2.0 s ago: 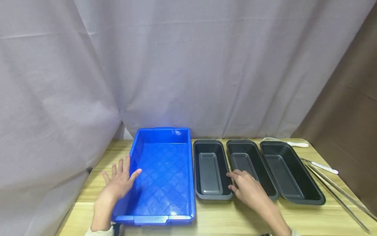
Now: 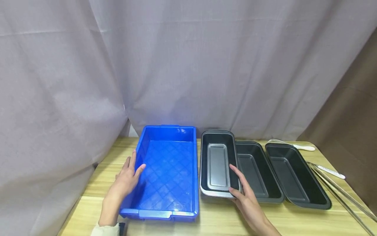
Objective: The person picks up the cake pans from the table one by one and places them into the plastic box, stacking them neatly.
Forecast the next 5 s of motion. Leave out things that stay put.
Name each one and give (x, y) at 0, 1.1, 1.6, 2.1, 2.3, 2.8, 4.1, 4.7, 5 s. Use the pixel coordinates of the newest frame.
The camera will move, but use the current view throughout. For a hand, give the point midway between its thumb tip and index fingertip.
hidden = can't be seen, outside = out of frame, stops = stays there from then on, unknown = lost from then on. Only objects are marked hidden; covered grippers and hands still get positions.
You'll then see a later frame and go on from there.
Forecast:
black rectangular cake pan: (219, 163) (197, 153) (176, 156) (165, 158) (163, 159) (160, 161) stops
right hand: (234, 175) (213, 165) (192, 165) (180, 166) (177, 167) (174, 172) (260, 166) (272, 168) (271, 171)

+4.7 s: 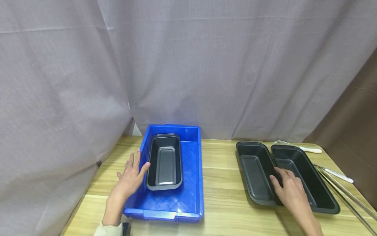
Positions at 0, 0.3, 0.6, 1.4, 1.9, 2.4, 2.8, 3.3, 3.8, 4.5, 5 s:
black rectangular cake pan: (260, 172) (260, 172) (256, 172) (245, 170) (245, 170) (242, 171) (243, 166) (233, 162) (221, 157) (193, 155) (177, 155)
right hand: (278, 171) (277, 174) (277, 176) (262, 173) (263, 176) (259, 178) (256, 176) (247, 178) (235, 175) (205, 171) (189, 168)

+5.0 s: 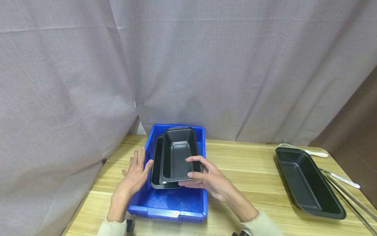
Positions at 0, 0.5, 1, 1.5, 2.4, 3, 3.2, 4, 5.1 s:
black rectangular cake pan: (181, 154) (171, 156) (169, 158) (169, 159) stops
right hand: (193, 168) (183, 168) (181, 171) (182, 173) (184, 174) (224, 163) (240, 164) (287, 171) (323, 188)

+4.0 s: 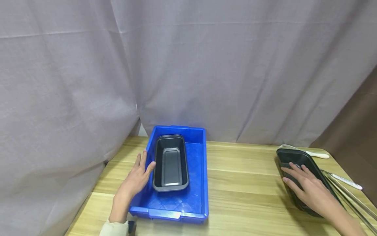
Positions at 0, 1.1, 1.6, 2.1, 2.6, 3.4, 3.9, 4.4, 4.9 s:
black rectangular cake pan: (308, 182) (309, 183) (297, 180) (295, 181) (283, 177) (236, 162) (206, 155) (181, 158) hidden
right hand: (288, 172) (324, 189) (309, 186) (315, 188) (297, 188) (252, 178) (220, 166) (194, 166) unknown

